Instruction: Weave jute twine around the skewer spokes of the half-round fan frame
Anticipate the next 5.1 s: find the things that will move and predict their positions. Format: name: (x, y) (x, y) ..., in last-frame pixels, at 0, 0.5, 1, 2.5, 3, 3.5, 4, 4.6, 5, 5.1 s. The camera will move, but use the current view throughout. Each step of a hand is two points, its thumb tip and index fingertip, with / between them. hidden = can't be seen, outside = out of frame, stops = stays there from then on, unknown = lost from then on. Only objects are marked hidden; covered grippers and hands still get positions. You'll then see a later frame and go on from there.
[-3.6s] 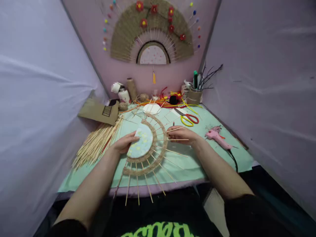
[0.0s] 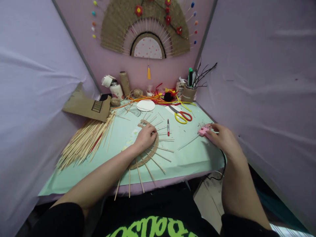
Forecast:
pink hot glue gun: (208, 133) (211, 133) (181, 137) (172, 137) (172, 137) (171, 137) (172, 137) (192, 131) (211, 134) (211, 135)
right hand: (205, 130)/(207, 127) (209, 133)/(212, 132) (184, 140)/(180, 144) (175, 140)/(174, 146) (174, 140)/(174, 146) (174, 140)/(174, 146) (175, 141)/(174, 146) (192, 135)/(191, 140) (209, 135)/(212, 132) (210, 137)/(213, 133)

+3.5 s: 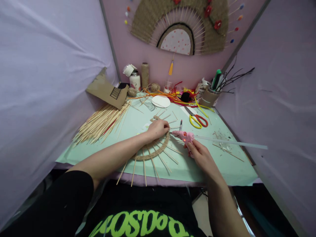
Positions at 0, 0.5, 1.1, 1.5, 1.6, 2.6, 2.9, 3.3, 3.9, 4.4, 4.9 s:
pink hot glue gun: (186, 138) (186, 138) (210, 137) (229, 145) (228, 145) stops
left hand: (168, 129)/(169, 130) (168, 129)/(169, 130) (168, 129)/(169, 130) (169, 130)/(170, 131) (169, 131)/(169, 132) (172, 132)/(172, 134) (172, 135)/(172, 136) (170, 138)/(171, 138) (170, 140)/(170, 140) (169, 140)/(169, 140) (167, 137)/(167, 139)
right hand: (188, 142)/(186, 148) (188, 142)/(186, 148) (209, 141)/(204, 146) (226, 146)/(229, 143) (226, 148)/(230, 144) (178, 133)/(174, 133) (176, 134)/(173, 134) (174, 134)/(172, 136) (171, 133)/(169, 134) (171, 134)/(171, 135) (169, 135)/(170, 136)

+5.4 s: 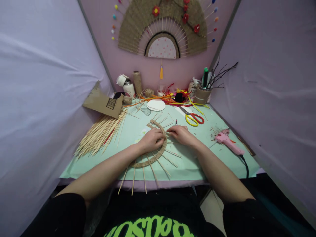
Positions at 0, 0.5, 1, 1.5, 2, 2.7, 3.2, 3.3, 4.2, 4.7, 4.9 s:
half-round fan frame with skewer spokes: (151, 146) (150, 144) (143, 135) (133, 129) (135, 131) (137, 131) (136, 130) (136, 130) (136, 130) (152, 128) (158, 137)
left hand: (164, 140)/(167, 140) (148, 135)/(142, 126) (138, 123)/(139, 120) (127, 119)/(133, 116) (128, 122)/(133, 118) (129, 122)/(134, 118) (127, 122)/(129, 117) (126, 122)/(129, 117) (126, 122)/(128, 117) (142, 119)/(145, 121) (147, 132)/(145, 140)
right hand: (169, 132)/(167, 133) (171, 135)/(169, 136) (167, 110)/(164, 105) (140, 95)/(144, 99) (140, 104)/(144, 108) (141, 107)/(147, 109) (142, 106)/(144, 110) (144, 105)/(145, 109) (141, 108)/(145, 109) (149, 103)/(152, 103) (149, 114)/(151, 113)

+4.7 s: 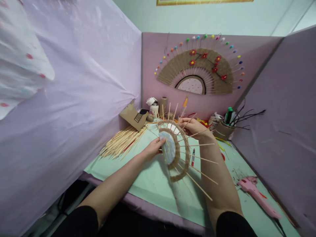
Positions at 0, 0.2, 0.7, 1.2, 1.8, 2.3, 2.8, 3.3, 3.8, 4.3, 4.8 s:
half-round fan frame with skewer spokes: (175, 149) (178, 160) (177, 165) (178, 165) stops
left hand: (167, 138)/(168, 140) (168, 151)/(162, 159) (171, 140)/(174, 140) (172, 138)/(173, 140) (170, 139)/(173, 139) (171, 139)/(174, 138) (171, 139)/(173, 138) (171, 141)/(173, 139) (171, 141)/(174, 139) (170, 143)/(174, 140) (169, 145)/(174, 138)
right hand: (178, 126)/(180, 126) (175, 136)/(176, 135) (171, 138)/(174, 139) (171, 138)/(174, 139) (172, 137)/(173, 139) (172, 137)/(174, 139) (172, 137)/(174, 139) (173, 130)/(174, 139) (173, 136)/(175, 139) (173, 135)/(175, 140) (173, 133)/(175, 138)

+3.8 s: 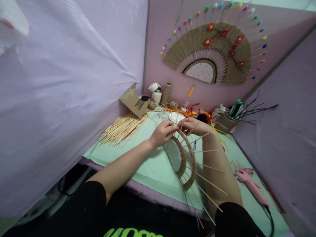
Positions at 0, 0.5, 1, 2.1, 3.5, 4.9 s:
half-round fan frame with skewer spokes: (182, 155) (182, 156) (184, 156) (183, 156) (170, 146) (164, 158)
left hand: (176, 131)/(180, 129) (175, 133)/(179, 130) (173, 135)/(180, 128) (169, 133)/(166, 129) (165, 131)/(167, 135) (170, 144)/(167, 140)
right hand: (178, 126)/(180, 130) (179, 125)/(180, 130) (178, 123)/(180, 128) (174, 124)/(177, 127) (216, 120)/(212, 127) (174, 115)/(174, 114)

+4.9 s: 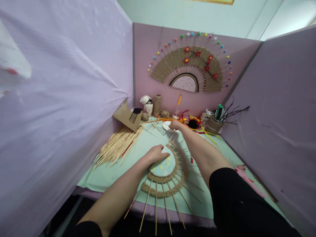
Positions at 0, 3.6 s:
half-round fan frame with skewer spokes: (167, 171) (173, 156)
large ball of jute twine: (164, 114) (185, 105)
left hand: (169, 154)/(165, 150) (182, 111)/(189, 102)
right hand: (168, 125)/(168, 123) (200, 109)/(200, 107)

